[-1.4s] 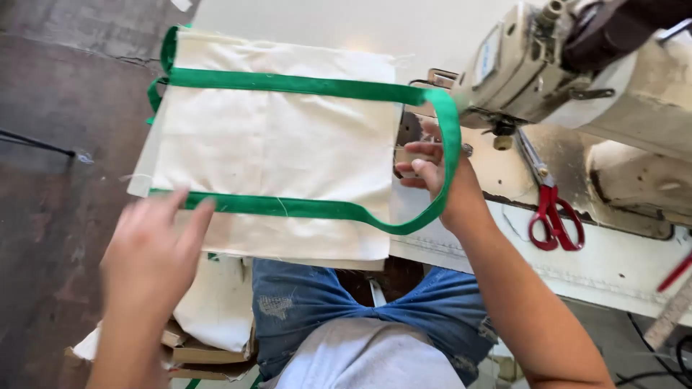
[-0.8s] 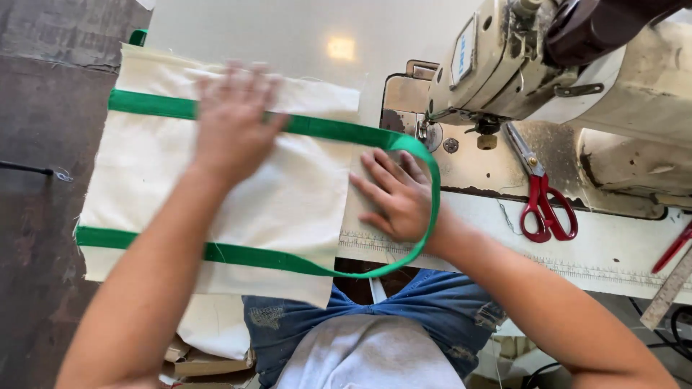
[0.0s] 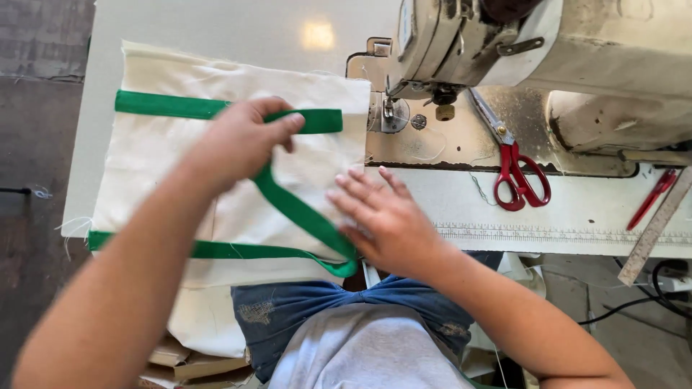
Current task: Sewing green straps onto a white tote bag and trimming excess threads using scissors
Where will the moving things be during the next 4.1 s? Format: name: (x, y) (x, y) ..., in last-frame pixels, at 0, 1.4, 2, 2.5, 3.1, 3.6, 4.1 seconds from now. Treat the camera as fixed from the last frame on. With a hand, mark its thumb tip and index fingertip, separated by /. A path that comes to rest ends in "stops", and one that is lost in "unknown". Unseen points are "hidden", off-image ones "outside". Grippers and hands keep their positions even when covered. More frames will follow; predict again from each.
white tote bag with green straps: (232, 173) (255, 173) (259, 172) (264, 179) stops
left hand: (300, 119)/(298, 133) (362, 122)/(357, 101) (360, 116)/(366, 77) (382, 166)/(386, 132) (385, 162)/(387, 125) stops
right hand: (340, 228)/(328, 194) (379, 193)/(377, 176) (376, 196)/(376, 184) (409, 123)/(417, 109) (399, 116)/(407, 114) (419, 108)/(436, 122) (396, 133)/(396, 103)

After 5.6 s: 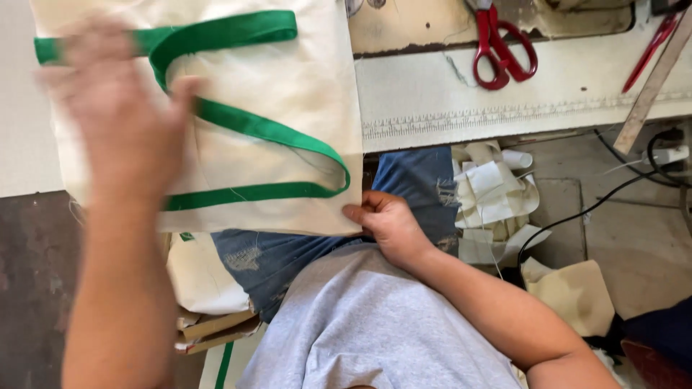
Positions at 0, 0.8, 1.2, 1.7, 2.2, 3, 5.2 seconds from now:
white tote bag with green straps: (205, 108) (185, 25) outside outside outside outside outside
left hand: (196, 80)/(115, 17) (341, 78)/(334, 23) (337, 32)/outside (325, 22)/outside (340, 107)/(333, 48) (339, 70)/outside outside
right hand: (347, 210)/(341, 205) (349, 154)/(351, 126) (349, 114)/(347, 82) (370, 116)/(354, 93) (352, 145)/(346, 144) (352, 104)/(346, 89) outside

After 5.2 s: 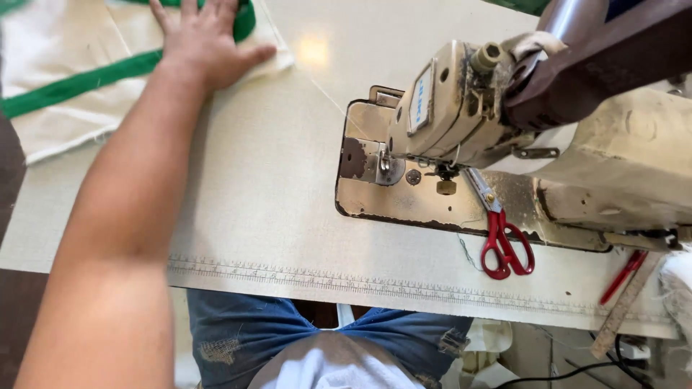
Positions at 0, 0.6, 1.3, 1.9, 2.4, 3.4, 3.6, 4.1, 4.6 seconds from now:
white tote bag with green straps: (130, 49) (109, 187) (123, 237) (110, 224) (194, 145) stops
red-handled scissors: (495, 216) (490, 221) (393, 283) (411, 289) (538, 206) stops
white sewing thread: (337, 106) (337, 106) (337, 106) (337, 106) (352, 141) (387, 224) (408, 202) (399, 219) (407, 177)
left hand: (281, 49)/outside (278, 201)/(245, 140) (244, 234)/(216, 175) (222, 263)/(228, 192) (383, 256)/(375, 194) (402, 255)/(397, 258) (453, 183)/(450, 180) (385, 259)/(380, 257) (411, 162)/(407, 182)
right hand: (604, 249)/(604, 235) (500, 269)/(499, 265) (396, 322)/(408, 345) (418, 332)/(434, 334) (510, 230)/(523, 207) (423, 234)/(405, 220) (407, 245)/(394, 233) (460, 210)/(432, 197) (343, 319)/(332, 311)

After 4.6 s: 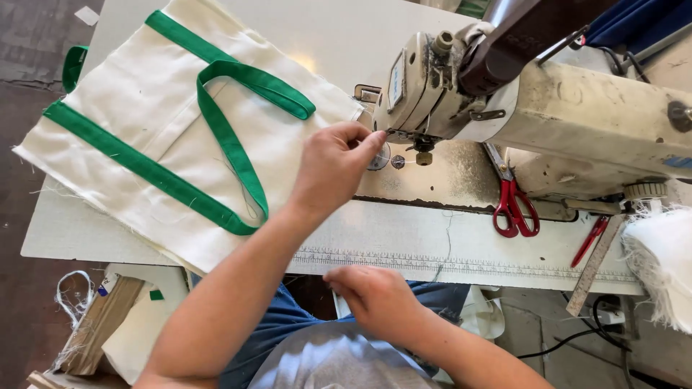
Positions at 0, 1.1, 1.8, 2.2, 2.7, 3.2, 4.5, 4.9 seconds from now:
white sewing thread: (385, 158) (336, 234) (321, 236) (404, 160) (379, 143) (375, 141) (396, 158) (389, 157)
left hand: (385, 134)/(383, 154) (327, 231)/(320, 235) (327, 231)/(318, 243) (352, 142)/(349, 136) (372, 138)/(368, 131) (374, 141)/(367, 131) (355, 176)/(352, 175) (353, 188)/(349, 190)
right hand: (337, 284)/(326, 280) (339, 249)/(346, 222) (329, 247)/(333, 235) (429, 178)/(433, 179) (384, 148)/(390, 151) (380, 143)/(383, 146) (429, 158)/(431, 155) (397, 168)/(412, 154)

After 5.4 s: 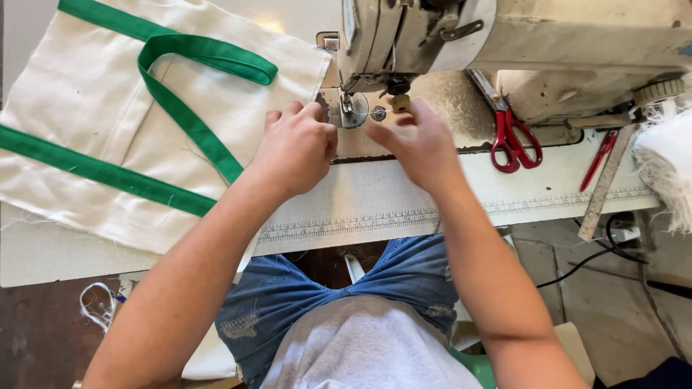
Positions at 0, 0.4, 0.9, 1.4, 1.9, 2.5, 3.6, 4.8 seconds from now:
red-handled scissors: (504, 115) (504, 115) (504, 115) (504, 115) (504, 115) (507, 119) (485, 155) (464, 138)
white sewing thread: (370, 115) (385, 114) (379, 117) (387, 116) (390, 118) (391, 122) (415, 121) (347, 104)
left hand: (332, 152)/(329, 154) (338, 138)/(336, 139) (352, 256)/(348, 262) (379, 290)/(354, 306) (368, 265)/(362, 263) (332, 196)/(332, 204) (380, 204)/(375, 209) (345, 107)/(344, 107)
right hand: (370, 126)/(390, 109) (451, 138)/(451, 147) (375, 141)/(358, 143) (386, 192)/(364, 193) (443, 244)/(438, 219) (510, 165)/(521, 152) (477, 192)/(488, 185) (377, 115)/(382, 101)

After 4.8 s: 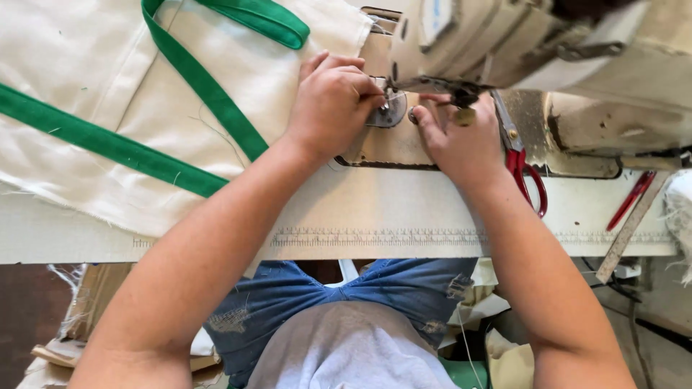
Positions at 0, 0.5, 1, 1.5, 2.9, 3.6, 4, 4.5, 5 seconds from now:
white sewing thread: (387, 95) (389, 90) (388, 88) (389, 90) (392, 96) (399, 102) (392, 98) (389, 96) (397, 97)
left hand: (384, 99)/(383, 99) (373, 94)/(381, 104) (372, 93)/(378, 101) (376, 93)/(378, 103) (381, 117)/(380, 79) (380, 103)/(382, 80) (380, 103)/(383, 75) (381, 100)/(383, 76) (387, 125)/(384, 78)
right hand: (418, 113)/(426, 98) (417, 104)/(431, 90) (412, 101)/(426, 85) (410, 103)/(422, 102) (420, 96)/(429, 108) (404, 104)/(418, 114) (399, 93)/(414, 119) (394, 105)/(399, 112) (479, 131)/(487, 121)

